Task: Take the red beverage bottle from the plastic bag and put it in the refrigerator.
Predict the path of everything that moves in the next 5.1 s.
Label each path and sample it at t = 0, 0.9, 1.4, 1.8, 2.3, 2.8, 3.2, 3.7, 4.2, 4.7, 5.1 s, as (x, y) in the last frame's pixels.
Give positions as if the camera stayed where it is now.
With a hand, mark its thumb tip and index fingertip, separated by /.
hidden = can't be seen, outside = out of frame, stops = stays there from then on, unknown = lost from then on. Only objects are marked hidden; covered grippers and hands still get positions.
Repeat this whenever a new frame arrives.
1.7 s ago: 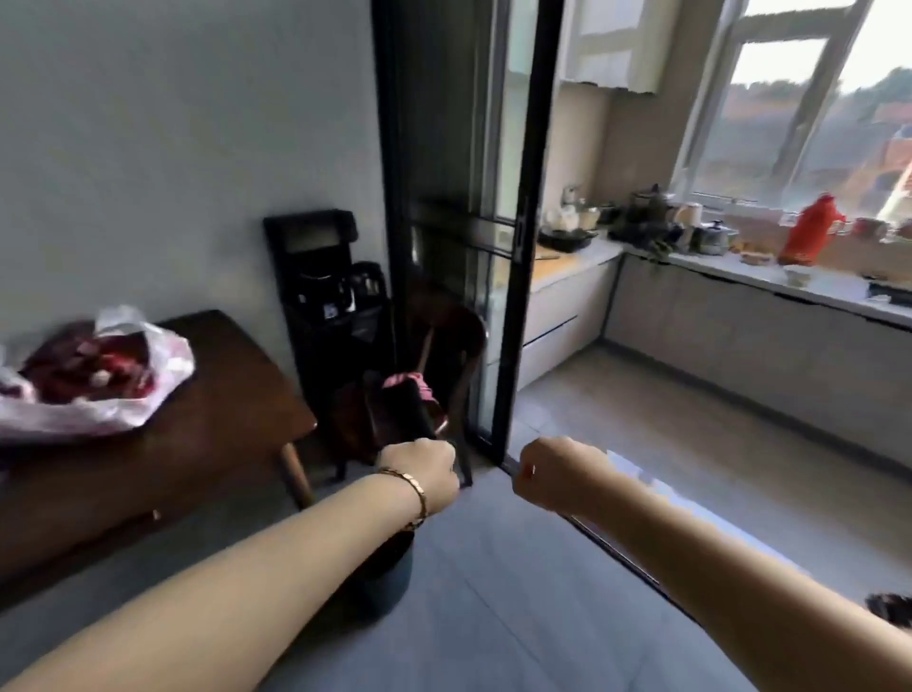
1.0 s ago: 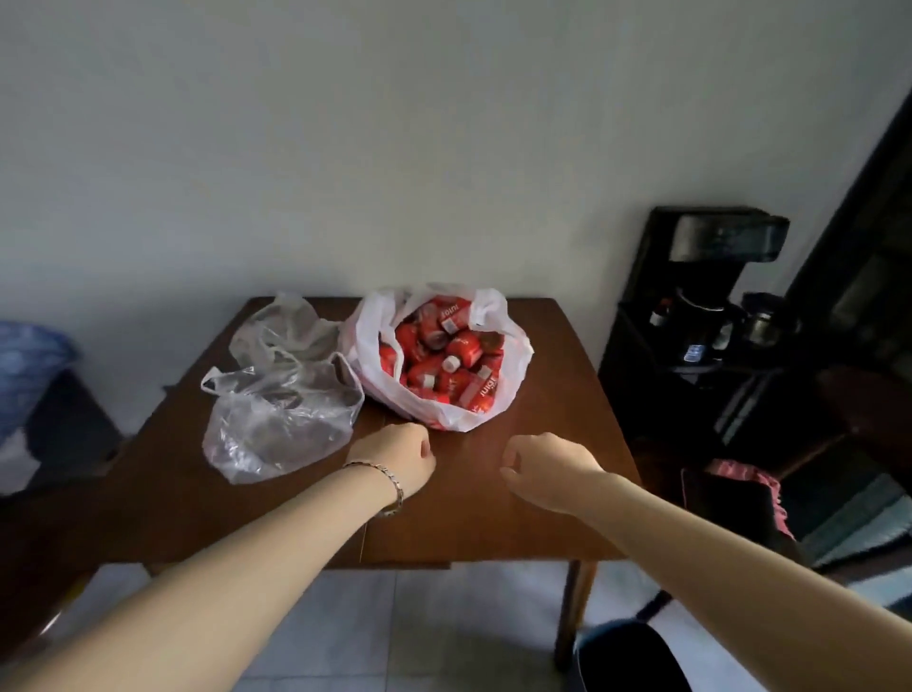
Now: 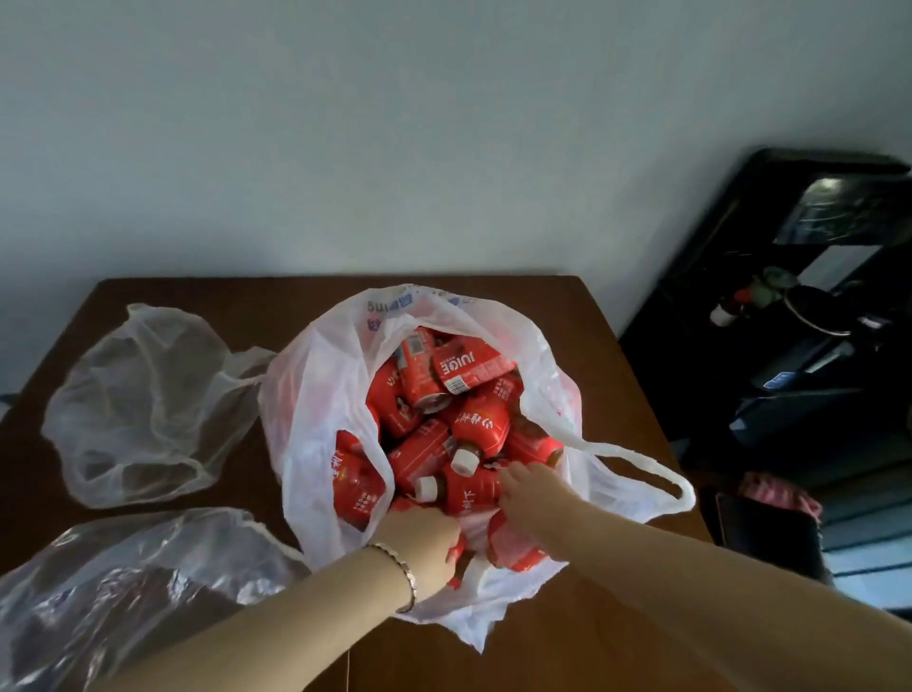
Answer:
red juice bottle with white cap: (453, 554) (453, 531) (416, 590) (375, 614) (329, 660) (339, 649) (382, 624) outside hidden hidden hidden
red juice bottle with white cap: (513, 542) (566, 467) (493, 511) (460, 523) (415, 522) (417, 507) (504, 484) outside hidden hidden hidden
red juice bottle with white cap: (482, 425) (482, 425) (482, 425) (482, 425) (482, 425) (474, 446) (571, 464) outside hidden hidden hidden
left hand: (459, 538)/(449, 541) (452, 503)/(450, 482) (506, 518)/(462, 467) (468, 510)/(419, 504) (439, 499)/(384, 491) (445, 485)/(400, 458) (553, 470)/(496, 436) outside unknown
right hand: (518, 529)/(504, 487) (552, 526)/(567, 448) (466, 586)/(475, 472) (443, 594)/(441, 479) (487, 540)/(450, 496) (458, 447)/(467, 427) (555, 444)/(592, 429) outside unknown

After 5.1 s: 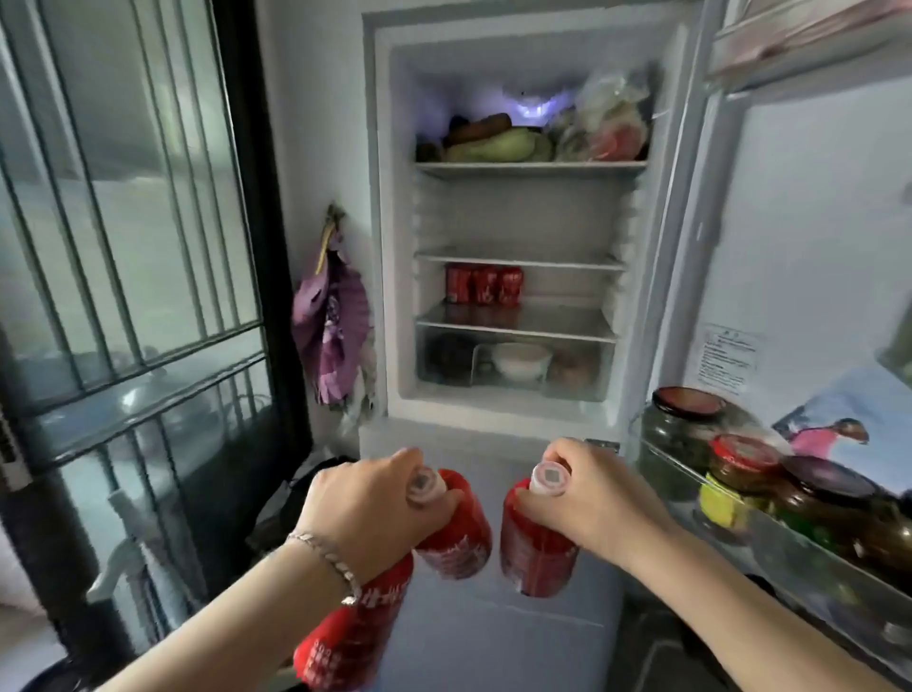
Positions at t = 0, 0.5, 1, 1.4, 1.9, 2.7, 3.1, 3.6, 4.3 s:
red juice bottle with white cap: (351, 628) (449, 371) (462, 320) (465, 316) (464, 313) (466, 319) stops
red juice bottle with white cap: (450, 524) (490, 327) (496, 289) (497, 287) (496, 285) (540, 301) (553, 300) (560, 295) (546, 286)
red juice bottle with white cap: (539, 537) (535, 342) (540, 305) (551, 295) (533, 295) (527, 287) stops
left hand: (469, 482)/(412, 474) (494, 312)/(470, 318) (501, 276)/(482, 281) (503, 276)/(486, 282) (502, 276)/(484, 280) (501, 283)/(492, 268) (495, 276)/(493, 272) stops
right hand: (511, 494)/(547, 491) (540, 315)/(552, 322) (540, 271)/(553, 282) (533, 296)/(573, 281) (511, 299)/(540, 300) (535, 292)/(550, 285) (540, 288)/(571, 281) (558, 307)/(571, 304) (525, 300)/(520, 306)

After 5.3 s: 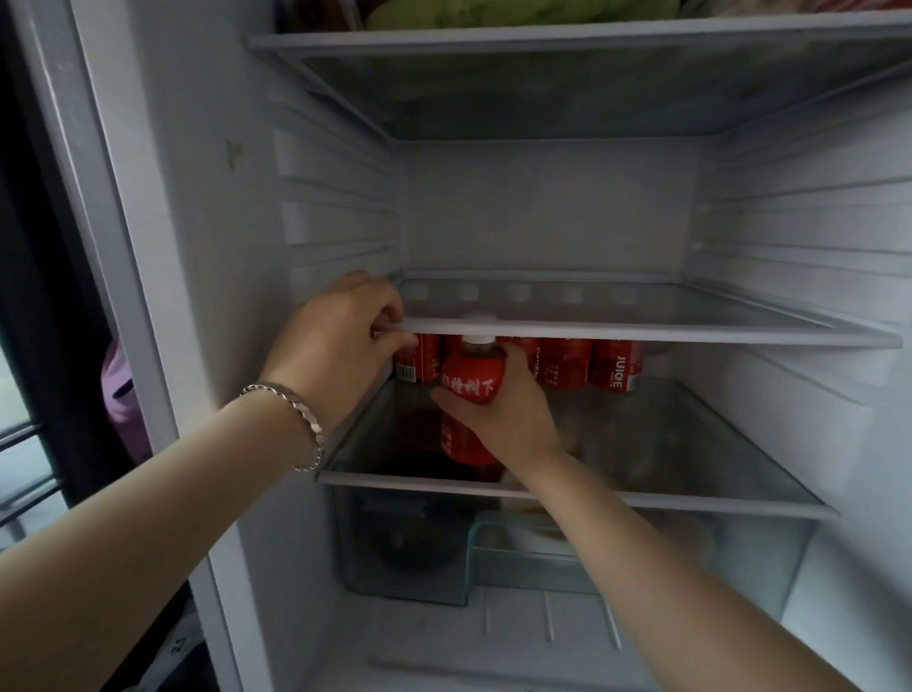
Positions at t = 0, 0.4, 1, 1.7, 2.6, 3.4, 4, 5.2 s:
red juice bottle with white cap: (472, 399) (414, 369) (396, 371) (396, 371) hidden hidden hidden hidden
left hand: (410, 331)/(396, 320) (398, 333)/(390, 329) (343, 377)/(375, 322) unknown
right hand: (428, 392)/(480, 343) (414, 377)/(433, 366) (412, 445)/(390, 445) unknown

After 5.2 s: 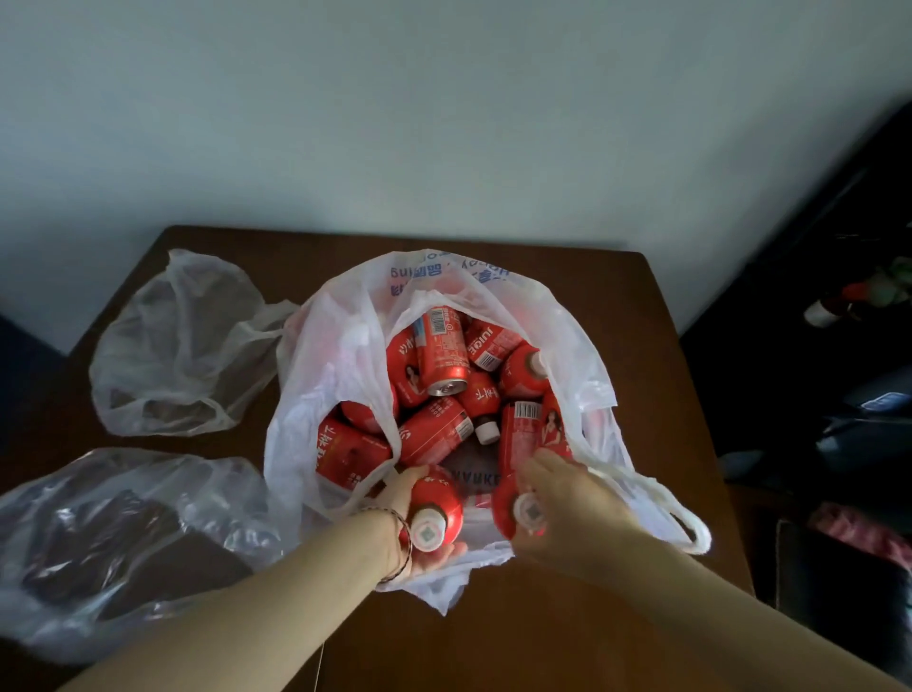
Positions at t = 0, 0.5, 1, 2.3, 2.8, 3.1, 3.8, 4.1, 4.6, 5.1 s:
red juice bottle with white cap: (433, 431) (433, 431) (433, 431) (426, 433) (429, 442) (425, 452) (412, 480) (394, 469) (631, 677) hidden
red juice bottle with white cap: (435, 509) (426, 508) (419, 509) (482, 450) (480, 465) (478, 470) (479, 492) (474, 470) outside hidden
red juice bottle with white cap: (519, 505) (517, 500) (524, 496) (539, 521) (542, 535) (540, 543) (561, 580) (561, 603) outside hidden
right hand: (503, 520)/(509, 484) (449, 561)/(425, 492) (428, 536)/(443, 522) (490, 456)/(514, 443) (491, 477)/(510, 461) (490, 480)/(509, 463) (483, 498)/(503, 471) (463, 474)/(496, 445) outside unknown

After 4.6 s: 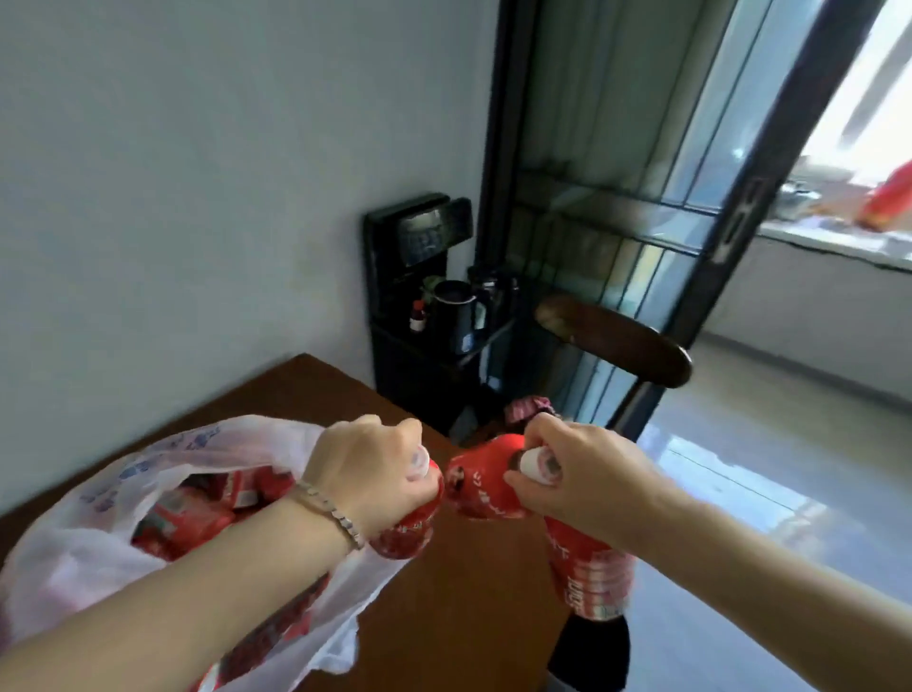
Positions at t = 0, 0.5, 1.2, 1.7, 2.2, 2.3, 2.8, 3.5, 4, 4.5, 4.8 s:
red juice bottle with white cap: (406, 514) outside hidden hidden hidden hidden hidden hidden hidden hidden hidden
red juice bottle with white cap: (589, 562) outside hidden hidden hidden hidden hidden hidden hidden hidden hidden
left hand: (445, 451)/(417, 436) outside unknown
right hand: (494, 471)/(515, 443) outside unknown

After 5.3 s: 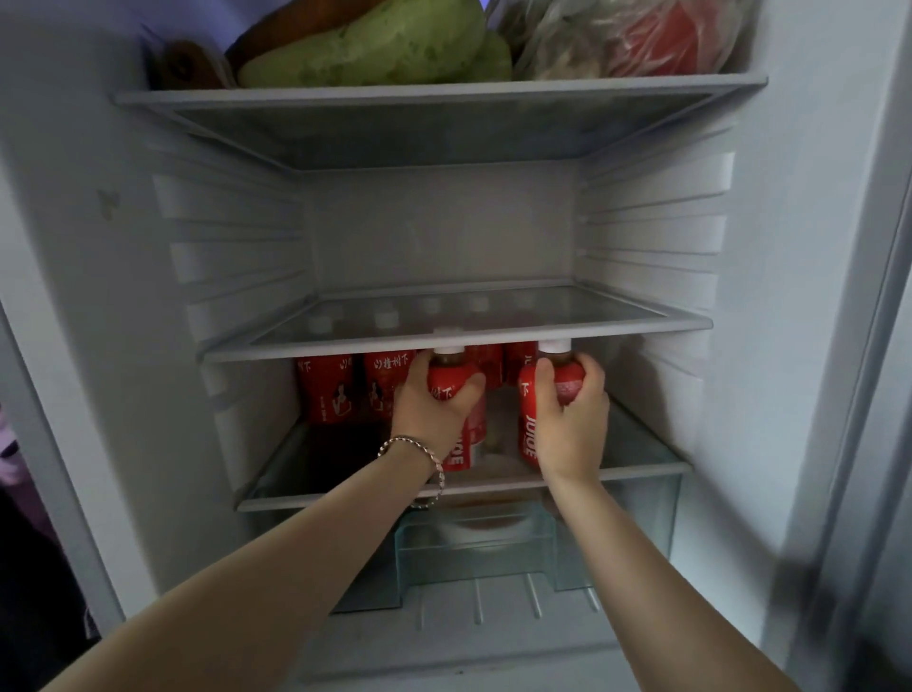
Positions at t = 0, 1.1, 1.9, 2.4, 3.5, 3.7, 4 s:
red juice bottle with white cap: (389, 380) (482, 368) (508, 410) hidden hidden hidden hidden
red juice bottle with white cap: (455, 407) (374, 382) (380, 420) hidden hidden hidden hidden
red juice bottle with white cap: (550, 404) (434, 379) (434, 379) hidden hidden hidden hidden
left hand: (482, 374)/(446, 345) (391, 413)/(344, 378) outside unknown
right hand: (544, 358)/(570, 350) (423, 406)/(479, 344) outside unknown

